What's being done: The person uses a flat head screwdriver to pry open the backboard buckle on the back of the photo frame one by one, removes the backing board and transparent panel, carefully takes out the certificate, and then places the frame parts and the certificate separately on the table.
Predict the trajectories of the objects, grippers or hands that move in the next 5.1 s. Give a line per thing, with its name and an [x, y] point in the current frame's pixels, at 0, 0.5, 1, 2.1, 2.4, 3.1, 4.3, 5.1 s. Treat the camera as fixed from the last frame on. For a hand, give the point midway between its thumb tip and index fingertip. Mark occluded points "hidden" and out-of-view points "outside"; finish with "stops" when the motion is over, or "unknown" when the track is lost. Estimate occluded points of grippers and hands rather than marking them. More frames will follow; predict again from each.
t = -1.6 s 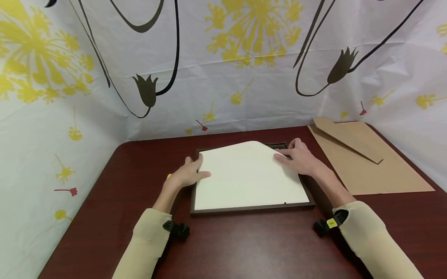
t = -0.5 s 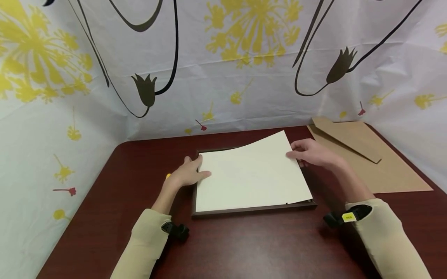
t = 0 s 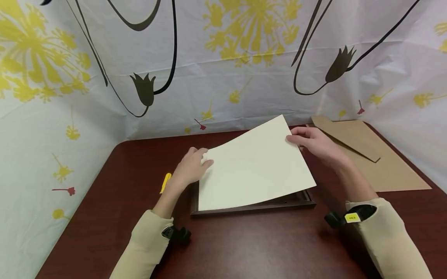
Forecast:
cream paper certificate: [253, 168] [251, 168] [248, 165] [241, 167] [239, 167] [231, 135] [236, 141] [244, 163]
left hand: [215, 156] [236, 156] [254, 163] [250, 160] [244, 155] [201, 133] [191, 135] [202, 161]
right hand: [291, 140] [276, 142] [261, 150] [250, 158] [257, 149] [272, 141] [289, 141] [289, 154]

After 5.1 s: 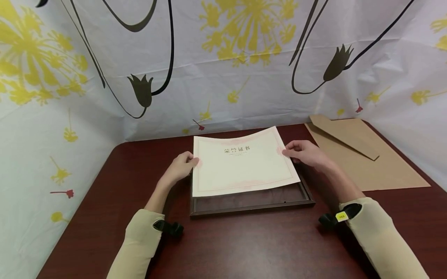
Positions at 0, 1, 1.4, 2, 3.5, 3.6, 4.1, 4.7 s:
cream paper certificate: [243, 163] [245, 174] [248, 185] [252, 183] [270, 132] [271, 132] [269, 135] [269, 140]
dark brown photo frame: [248, 179] [250, 190] [253, 204] [255, 210] stops
transparent plastic panel: [249, 199] [252, 214] [256, 229] [259, 235] [258, 210] stops
left hand: [201, 162] [201, 171] [202, 182] [204, 179] [226, 143] [226, 145] [228, 156] [230, 161]
right hand: [287, 153] [296, 168] [304, 178] [307, 176] [322, 132] [322, 133] [319, 144] [319, 148]

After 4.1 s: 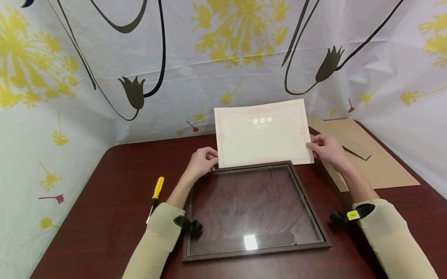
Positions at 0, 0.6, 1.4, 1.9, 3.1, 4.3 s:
cream paper certificate: [263, 136] [263, 140] [269, 148] stops
dark brown photo frame: [250, 208] [250, 208] [250, 208] [250, 208] [250, 208] [248, 216]
transparent plastic panel: [250, 208] [250, 208] [250, 208] [250, 208] [250, 208] [248, 216]
left hand: [222, 158] [224, 163] [229, 168] [231, 167] [216, 164] [196, 185]
right hand: [312, 144] [312, 148] [317, 153] [320, 153] [305, 148] [296, 173]

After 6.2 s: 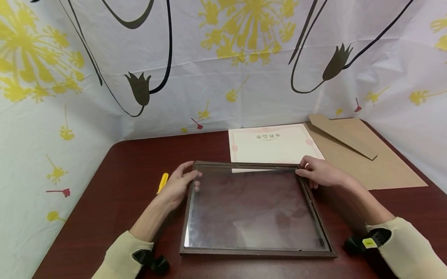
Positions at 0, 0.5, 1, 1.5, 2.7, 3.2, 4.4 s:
transparent plastic panel: [251, 207] [250, 207] [250, 210] [252, 214] [249, 209] [239, 197] [181, 140]
left hand: [199, 166] [202, 174] [201, 181] [201, 179] [206, 181] [196, 167] [143, 120]

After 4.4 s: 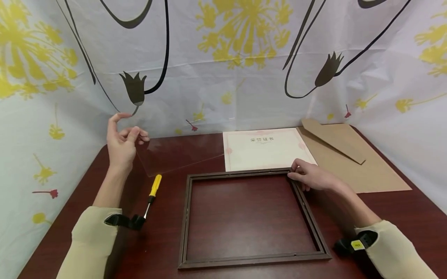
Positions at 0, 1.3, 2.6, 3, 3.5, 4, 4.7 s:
transparent plastic panel: [176, 141] [175, 155] [176, 157] [179, 158] [181, 157] stops
left hand: [138, 120] [131, 130] [147, 151] [150, 154] [154, 153] stops

